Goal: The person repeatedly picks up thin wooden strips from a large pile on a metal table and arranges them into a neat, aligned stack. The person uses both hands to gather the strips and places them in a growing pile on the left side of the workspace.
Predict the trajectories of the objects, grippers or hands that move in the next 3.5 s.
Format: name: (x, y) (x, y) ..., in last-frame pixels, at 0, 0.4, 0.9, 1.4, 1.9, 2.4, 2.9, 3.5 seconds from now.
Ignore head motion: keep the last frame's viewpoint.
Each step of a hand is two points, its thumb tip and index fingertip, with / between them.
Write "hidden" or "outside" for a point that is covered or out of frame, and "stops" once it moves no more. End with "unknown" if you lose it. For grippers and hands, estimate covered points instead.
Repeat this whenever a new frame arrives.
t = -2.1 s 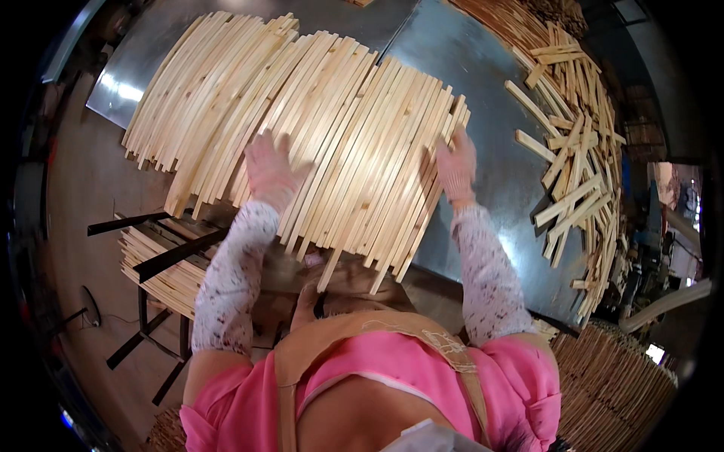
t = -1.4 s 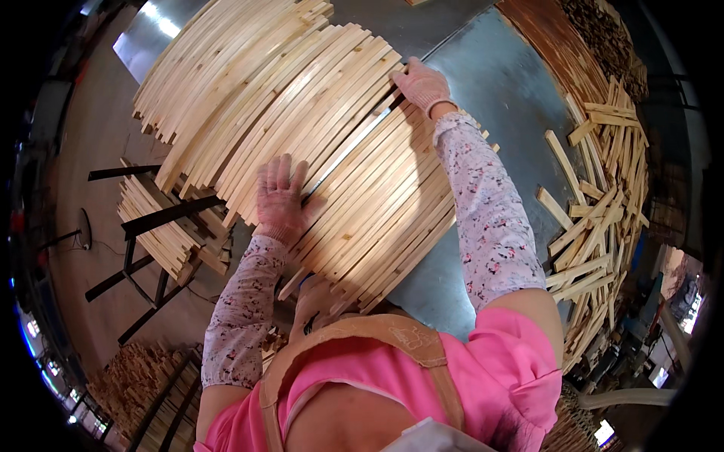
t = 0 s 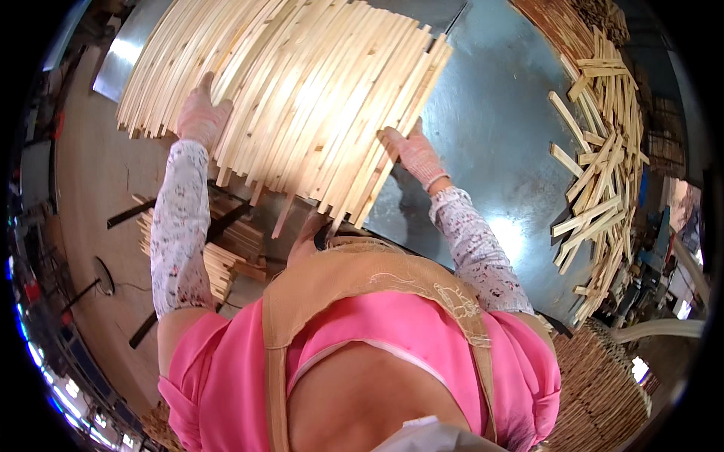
wide row of wooden strips: (328, 113) (301, 82) (294, 76) stops
small bundle of wooden strips: hidden hidden (600, 221) (586, 223) (583, 211) (574, 192) (557, 179) (553, 199)
few thin wooden strips: hidden hidden hidden (581, 217) (575, 225) (578, 210) (602, 181) hidden
left hand: (226, 102)/(207, 72) (290, 147)/(272, 110) (373, 148)/(359, 109) (551, 232)/(544, 231) (549, 232)/(548, 219) (542, 221)/(542, 203) (526, 216)/(524, 195) (529, 233)/(519, 198)
right hand: (384, 135)/(409, 124) (317, 124)/(326, 128) (557, 219)/(573, 227) (568, 237)/(578, 241) (574, 248)/(581, 247) (565, 234)/(567, 226) (583, 203)/(593, 202) (529, 218)/(523, 204)

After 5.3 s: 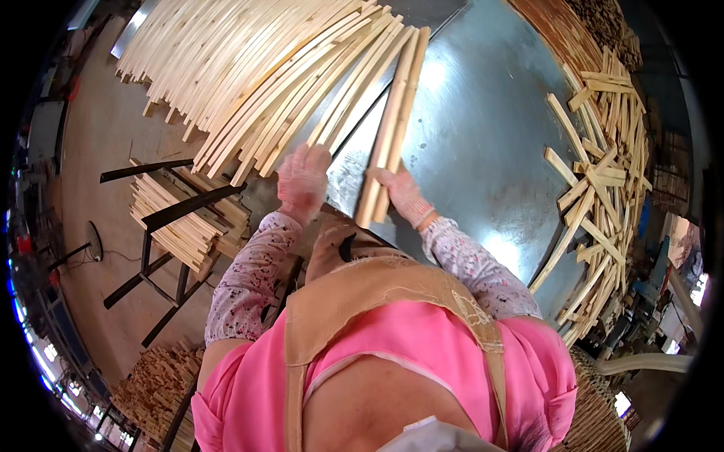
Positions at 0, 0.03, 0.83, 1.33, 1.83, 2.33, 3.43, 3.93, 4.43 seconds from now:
pair of tan wooden strips: (396, 122) (400, 125) (509, 127) (471, 152) (409, 124) (328, 103) hidden hidden hidden
thin wooden strip: hidden hidden (421, 163) (458, 146) (356, 93) hidden hidden hidden hidden
long wooden strip: hidden hidden hidden hidden hidden hidden (560, 210) (517, 186) (523, 171)
flat wooden strip: hidden hidden hidden hidden hidden hidden (579, 140) (579, 140) (571, 181)
left hand: (324, 171)/(322, 156) (326, 174)/(326, 160) (403, 137)/(403, 132) (461, 171)/(443, 145) (335, 138)/(312, 116) (274, 130)/(262, 89) (515, 238)/(510, 221) (517, 229)/(510, 217) (521, 209)/(517, 197)
right hand: (373, 170)/(377, 161) (381, 173)/(385, 162) (508, 197)/(517, 173) (447, 202)/(447, 183) (386, 194)/(388, 180) (301, 145)/(306, 132) (550, 242)/(560, 233) (608, 151)/(612, 149) (564, 187)/(567, 180)

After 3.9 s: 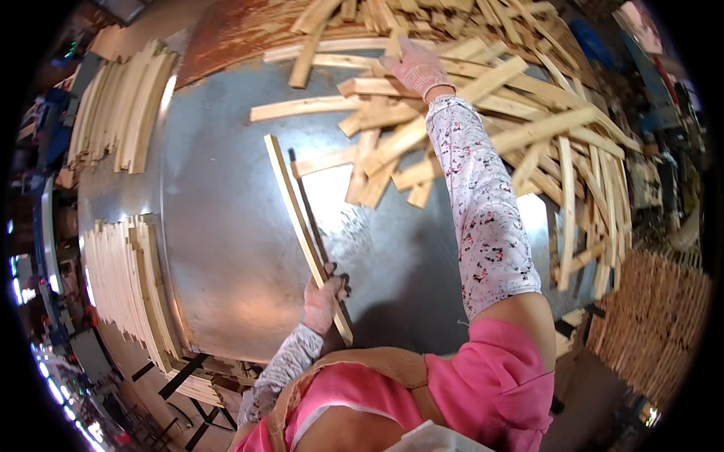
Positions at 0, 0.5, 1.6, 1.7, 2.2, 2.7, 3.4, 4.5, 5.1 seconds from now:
long wooden strip: (303, 237) (267, 238) (309, 256) (299, 256) (275, 261) (166, 288) hidden hidden hidden
flat wooden strip: (317, 106) (341, 173) (330, 219) (329, 230) (315, 195) (293, 223) (315, 91) hidden hidden
flat pale wooden strip: hidden hidden hidden hidden hidden hidden hidden (329, 195) (295, 234)
narrow wooden strip: hidden hidden hidden hidden hidden hidden hidden (419, 166) (319, 235)
left hand: (337, 279)/(332, 267) (306, 268)/(298, 256) (325, 272)/(325, 270) (315, 266)/(314, 266) (278, 294)/(284, 281) (175, 316)/(164, 306) (254, 289)/(233, 272) (311, 281)/(306, 281) (290, 310)/(291, 286)
right hand: (382, 57)/(399, 41) (359, 177)/(369, 157) (368, 269)/(367, 243) (374, 297)/(376, 272) (353, 252)/(368, 230) (332, 255)/(330, 230) (351, 62)/(354, 75) (419, 250)/(439, 227) (319, 280)/(320, 268)

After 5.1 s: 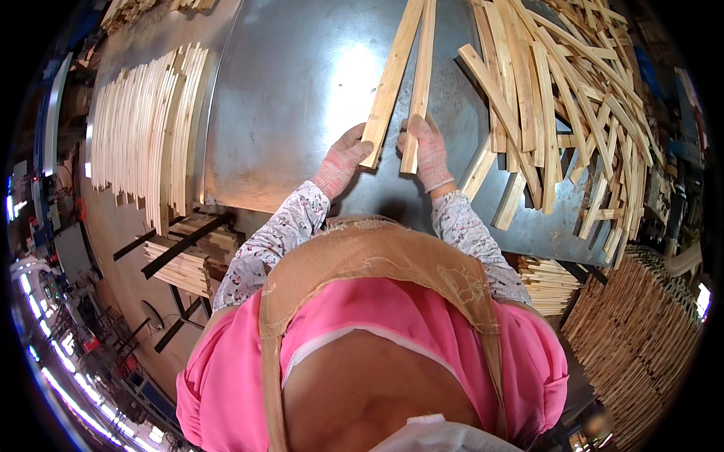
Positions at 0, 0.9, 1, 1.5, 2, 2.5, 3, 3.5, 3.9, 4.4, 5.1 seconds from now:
flat pale wooden strip: (391, 77) (400, 92) (400, 108) (377, 113) (405, 88) (346, 81) (213, 106) (190, 138) hidden hidden hidden
narrow wooden strip: (421, 81) (439, 93) (412, 123) (391, 114) (422, 89) (358, 75) (213, 100) hidden hidden hidden hidden
slender wooden strip: hidden hidden hidden hidden hidden (518, 74) (371, 79) (200, 141) hidden hidden hidden
thick bundle of wooden strips: hidden hidden hidden hidden hidden hidden hidden (179, 142) (177, 141) (113, 232) (184, 293)
left hand: (372, 143)/(371, 125) (433, 87)/(413, 71) (427, 112)/(415, 99) (392, 110)/(385, 101) (429, 90)/(419, 80) (353, 140)/(324, 126) (213, 165)/(189, 159) (182, 187)/(152, 166) (168, 165)/(150, 156) (119, 239)/(112, 245) (185, 299)/(188, 305)
right hand: (408, 122)/(406, 117) (424, 163)/(429, 141) (406, 173)/(409, 152) (561, 107)/(568, 100) (525, 96)/(528, 94) (505, 108)/(518, 91) (376, 114)/(386, 90) (205, 172)/(218, 146) (184, 166)/(191, 165) (126, 232)/(119, 215) (188, 291)/(187, 281)

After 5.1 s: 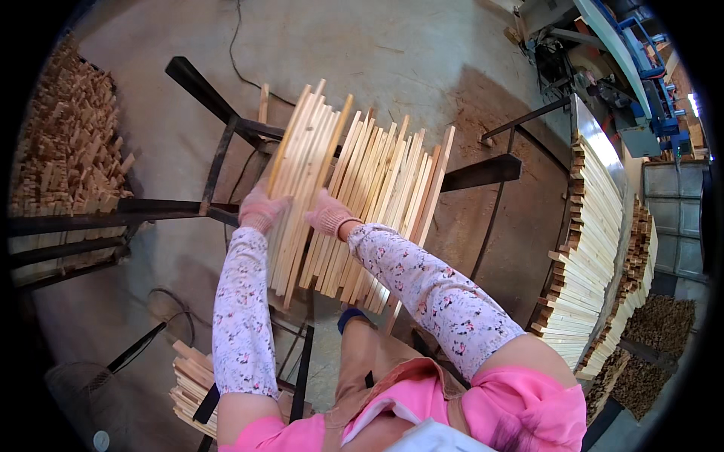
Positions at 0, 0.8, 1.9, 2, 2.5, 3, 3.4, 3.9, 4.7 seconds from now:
thick bundle of wooden strips: (300, 186) (351, 228) hidden hidden hidden hidden hidden hidden hidden
left hand: (293, 200)/(271, 181) (406, 291)/(411, 250) outside outside outside outside outside outside outside
right hand: (310, 213)/(324, 200) (522, 378)/(531, 362) outside outside outside outside outside outside outside

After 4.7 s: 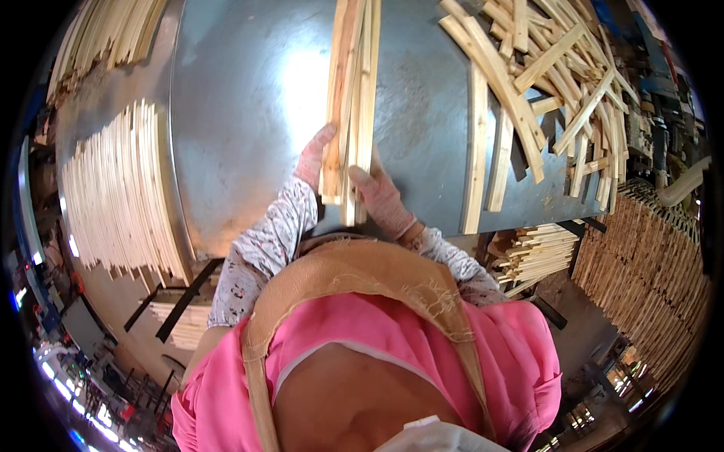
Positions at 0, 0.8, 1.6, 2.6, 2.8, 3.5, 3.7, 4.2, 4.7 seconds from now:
knotted wooden strip: (342, 102) (195, 169) (166, 202) hidden hidden hidden hidden hidden hidden
light wooden strip: (364, 107) (217, 173) (163, 198) hidden hidden hidden hidden hidden hidden
small bunch of thin wooden strips: hidden hidden hidden (408, 118) (413, 99) (411, 120) (406, 111) (396, 112) (380, 112)
tan wooden strip: (549, 56) (549, 56) (549, 56) (549, 56) (521, 65) (435, 98) (413, 99) (392, 103) (378, 94)
thin wooden strip: hidden hidden hidden hidden hidden (494, 10) (468, 53) (403, 114) (389, 114)
broad pale wooden strip: hidden hidden hidden hidden hidden (538, 32) (538, 32) (502, 36) (465, 64)
left hand: (332, 128)/(360, 135) (216, 218)/(197, 206) (152, 242)/(146, 237) (423, 139)/(418, 144) (431, 140)/(417, 134) (413, 183)/(396, 164) (409, 139)/(416, 132) (386, 130)/(413, 126) (369, 132)/(400, 129)
right hand: (357, 170)/(358, 153) (243, 235)/(257, 196) (197, 248)/(202, 224) (482, 95)/(507, 81) (502, 80)/(521, 74) (508, 52)/(511, 38) (470, 105)/(463, 99) (482, 36)/(480, 44) (456, 63)/(456, 72)

